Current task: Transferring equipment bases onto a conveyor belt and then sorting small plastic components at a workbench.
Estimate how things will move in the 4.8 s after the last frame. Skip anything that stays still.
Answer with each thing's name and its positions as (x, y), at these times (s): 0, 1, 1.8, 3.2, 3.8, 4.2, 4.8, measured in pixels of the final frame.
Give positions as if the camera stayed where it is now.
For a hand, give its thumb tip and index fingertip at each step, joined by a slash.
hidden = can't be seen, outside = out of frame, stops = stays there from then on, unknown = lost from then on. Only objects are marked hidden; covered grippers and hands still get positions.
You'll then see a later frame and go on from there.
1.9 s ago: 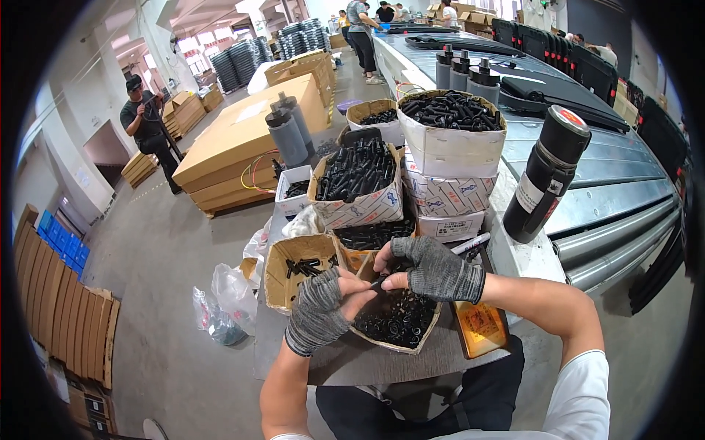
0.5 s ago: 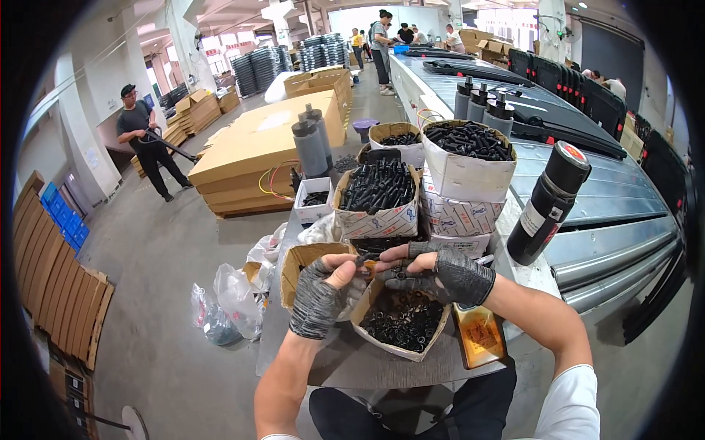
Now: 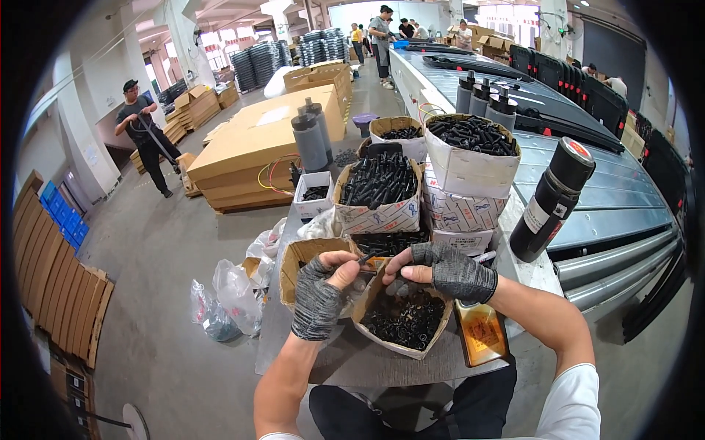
handful of black bolts: (365, 261) (379, 264) (349, 258) (362, 253) (356, 251) (357, 251) (364, 259)
left hand: (354, 263)/(354, 259) (375, 276)/(367, 266) (341, 265)/(332, 254) (360, 266)/(349, 253) (355, 263)/(344, 250) (356, 264)/(346, 254) (368, 272)/(357, 254)
right hand: (404, 275)/(389, 272) (395, 267)/(392, 263) (382, 327)/(373, 323) (376, 239)/(372, 236) (372, 253)/(368, 247) (365, 261)/(369, 250) (372, 261)/(366, 247)

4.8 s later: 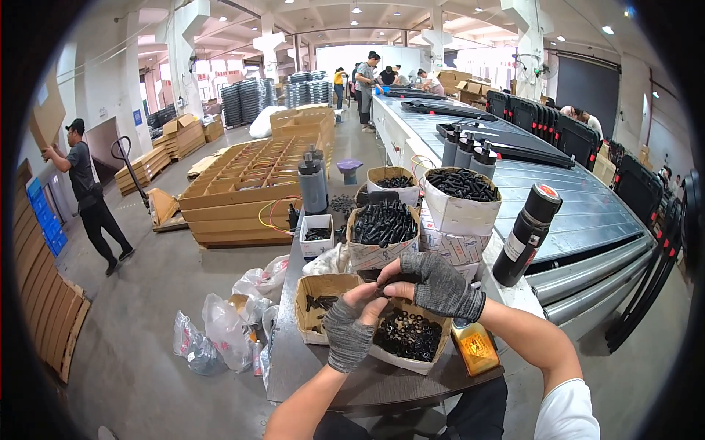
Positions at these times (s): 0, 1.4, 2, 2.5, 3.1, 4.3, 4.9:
left hand: (383, 300)/(374, 285) (345, 285)/(343, 274) (347, 320)/(345, 301) (336, 307)/(336, 299) (355, 302)/(351, 296) (362, 306)/(368, 294) (378, 310)/(380, 299)
right hand: (390, 289)/(384, 278) (389, 189)/(389, 186) (407, 268)/(406, 261) (410, 326)/(407, 318) (383, 305)/(381, 297) (394, 337)/(388, 330) (409, 310)/(400, 313)

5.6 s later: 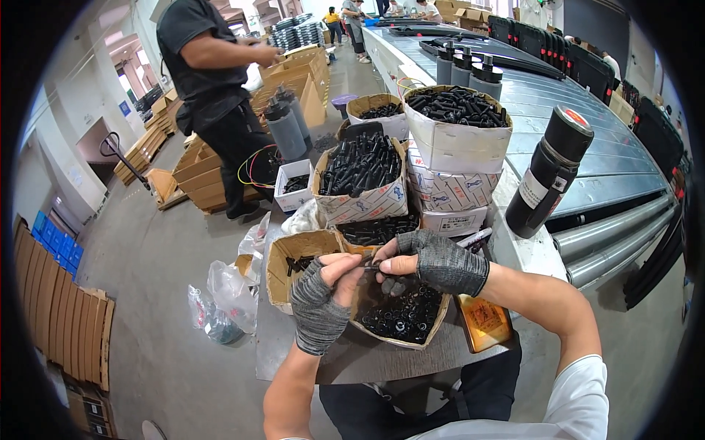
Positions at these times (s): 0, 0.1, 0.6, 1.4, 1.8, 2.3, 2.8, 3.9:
left hand: (361, 270)/(357, 260) (361, 269)/(358, 260) (359, 266)/(352, 255) (359, 260)/(350, 248) (359, 259)/(351, 247) (366, 261)/(357, 247) (369, 262)/(363, 250) (372, 277)/(367, 266)
right hand: (386, 266)/(378, 267) (386, 262)/(378, 264) (387, 256)/(375, 256) (386, 258)/(376, 250) (385, 260)/(374, 249) (382, 258)/(372, 252) (385, 251)/(377, 245) (392, 260)/(388, 242)

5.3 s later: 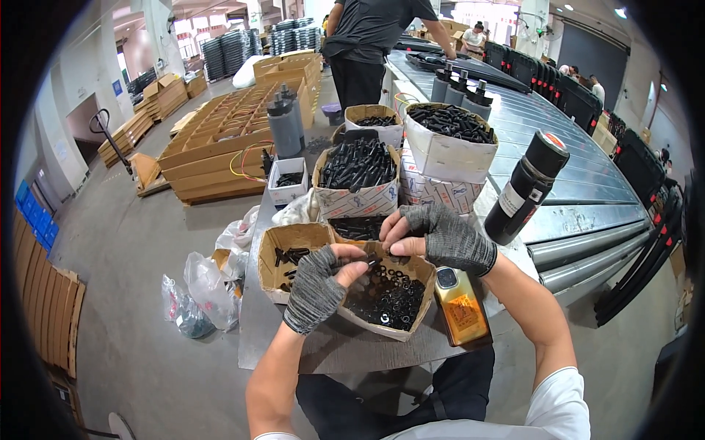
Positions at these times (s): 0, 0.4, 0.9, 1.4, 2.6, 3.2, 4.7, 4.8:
handful of black bolts: (372, 261) (375, 258) (374, 253) (366, 247) (366, 189) (331, 151) hidden hidden
left hand: (364, 265)/(360, 255) (368, 266)/(364, 255) (368, 263)/(364, 252) (362, 254)/(358, 246) (362, 253)/(355, 227) (355, 267)/(355, 250) (313, 267)/(320, 246) (309, 261)/(311, 250)
right hand: (396, 255)/(390, 251) (388, 253)/(381, 248) (382, 245)/(377, 241) (368, 238)/(367, 231) (373, 187)/(366, 179) (342, 149)/(338, 144) (410, 318)/(402, 306) (414, 316)/(406, 306)

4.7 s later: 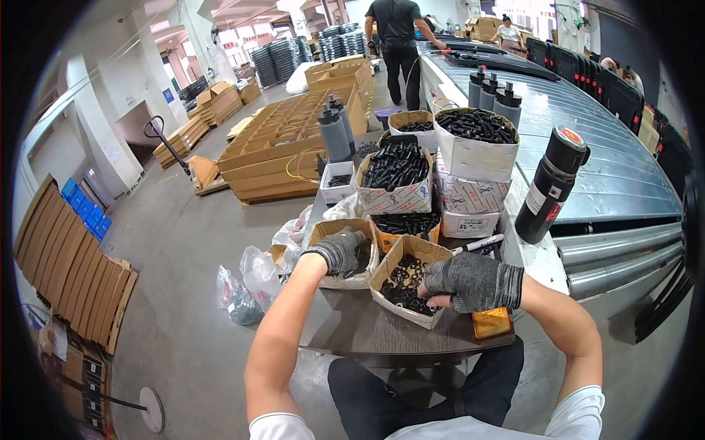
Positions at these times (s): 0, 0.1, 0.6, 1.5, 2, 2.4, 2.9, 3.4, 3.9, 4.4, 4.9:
handful of black bolts: hidden hidden hidden (365, 223) (379, 230) (386, 245) (390, 243) (408, 237) (401, 225) (396, 222) (393, 221)
left hand: (355, 260)/(363, 242) (352, 254)/(355, 244) (343, 239)/(344, 235) (367, 231)/(370, 220) (383, 237)/(385, 226) (391, 250)/(393, 240) (398, 249)/(394, 239) (406, 240)/(401, 236) (396, 231)/(390, 230) (394, 226)/(389, 226) (394, 224)/(390, 226)
right hand: (431, 305)/(426, 295) (435, 304)/(430, 294) (441, 300)/(435, 291) (431, 279)/(413, 271) (436, 291)/(424, 285) (430, 282)/(426, 277) (427, 251)/(427, 252) (425, 239)/(425, 234) (415, 228)/(414, 219) (412, 223)/(409, 211) (414, 225)/(401, 208)

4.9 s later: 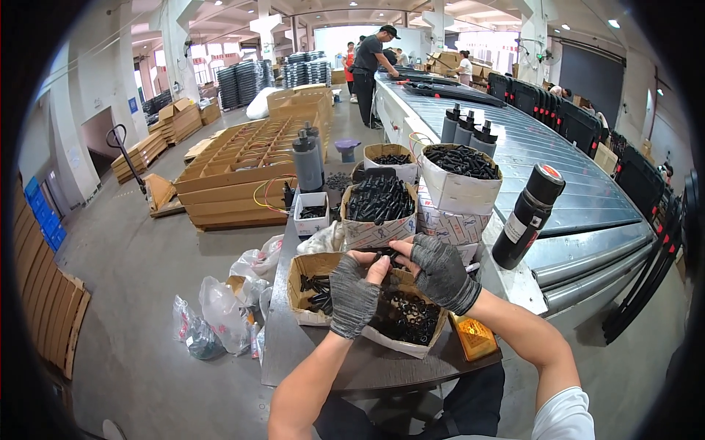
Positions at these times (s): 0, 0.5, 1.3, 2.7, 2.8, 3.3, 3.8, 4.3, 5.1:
handful of black bolts: (382, 255) (387, 260) (401, 285) (379, 283) (380, 284) (397, 293) (400, 293) (399, 288) (395, 287)
left hand: (383, 258)/(377, 260) (377, 252)/(379, 252) (403, 284)/(399, 277) (391, 293)/(386, 284) (393, 294)/(387, 284) (405, 304)/(397, 289) stops
right hand: (404, 258)/(393, 243) (411, 251)/(405, 236) (424, 261)/(419, 252) (417, 313)/(405, 313) (420, 309)/(410, 309) (428, 285)/(417, 289) (420, 282)/(412, 287) (409, 282)/(407, 285) (403, 278)/(405, 281)

